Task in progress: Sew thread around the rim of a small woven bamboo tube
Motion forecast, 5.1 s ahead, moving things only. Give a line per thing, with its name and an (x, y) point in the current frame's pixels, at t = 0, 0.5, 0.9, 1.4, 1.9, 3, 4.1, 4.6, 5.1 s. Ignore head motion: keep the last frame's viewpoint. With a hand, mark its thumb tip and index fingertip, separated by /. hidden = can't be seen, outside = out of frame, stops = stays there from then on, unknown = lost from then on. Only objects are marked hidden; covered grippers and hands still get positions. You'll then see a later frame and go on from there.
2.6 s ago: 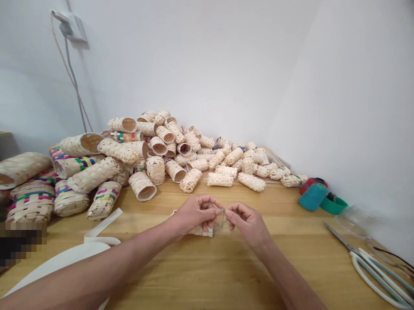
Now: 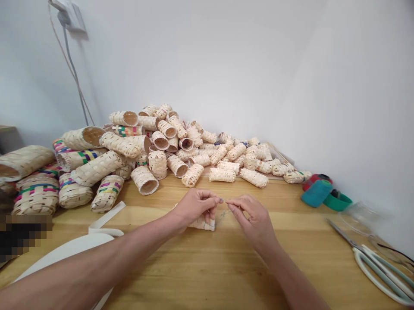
right hand: (232, 206)/(226, 204) (230, 206)/(225, 206) (234, 202)/(232, 206) (232, 207)/(226, 207) (231, 209)/(225, 208) (233, 203)/(230, 207) (233, 203)/(229, 204) (237, 201)/(231, 201) (239, 199)/(235, 204)

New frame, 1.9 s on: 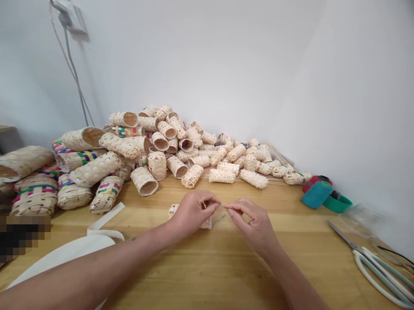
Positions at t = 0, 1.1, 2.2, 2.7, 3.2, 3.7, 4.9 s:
right hand: (231, 210)/(224, 209) (232, 205)/(230, 209) (233, 204)/(229, 206) (236, 202)/(231, 203) (238, 200)/(234, 206) (232, 208)/(224, 208) (231, 209)/(224, 210)

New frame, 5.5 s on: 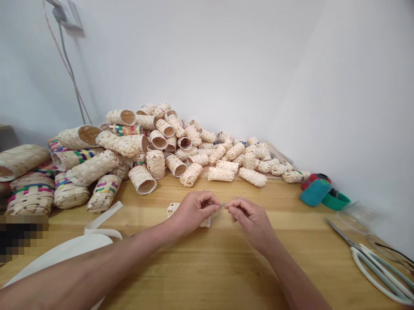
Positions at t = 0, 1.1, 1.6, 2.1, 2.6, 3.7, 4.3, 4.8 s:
right hand: (229, 206)/(225, 210) (236, 199)/(234, 204) (232, 202)/(229, 207) (231, 207)/(225, 207) (231, 206)/(224, 206) (232, 204)/(228, 209) (228, 206)/(228, 213) (230, 203)/(229, 210)

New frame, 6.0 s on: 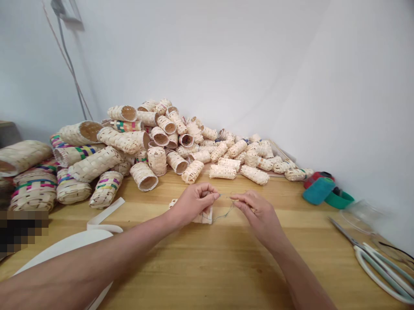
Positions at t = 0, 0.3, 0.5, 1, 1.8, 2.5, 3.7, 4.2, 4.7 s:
right hand: (237, 201)/(230, 199) (241, 199)/(235, 200) (248, 193)/(245, 194) (233, 205)/(223, 203) (232, 205)/(223, 203) (231, 204)/(224, 204) (250, 193)/(245, 195) (225, 194)/(219, 196) (226, 198)/(222, 201)

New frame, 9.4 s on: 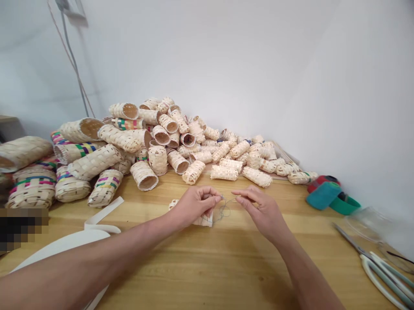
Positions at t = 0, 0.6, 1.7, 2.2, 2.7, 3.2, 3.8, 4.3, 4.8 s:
right hand: (237, 198)/(230, 194) (231, 203)/(223, 199) (229, 202)/(223, 200) (229, 201)/(223, 200) (231, 201)/(226, 200) (230, 200)/(226, 201) (228, 201)/(226, 203) stops

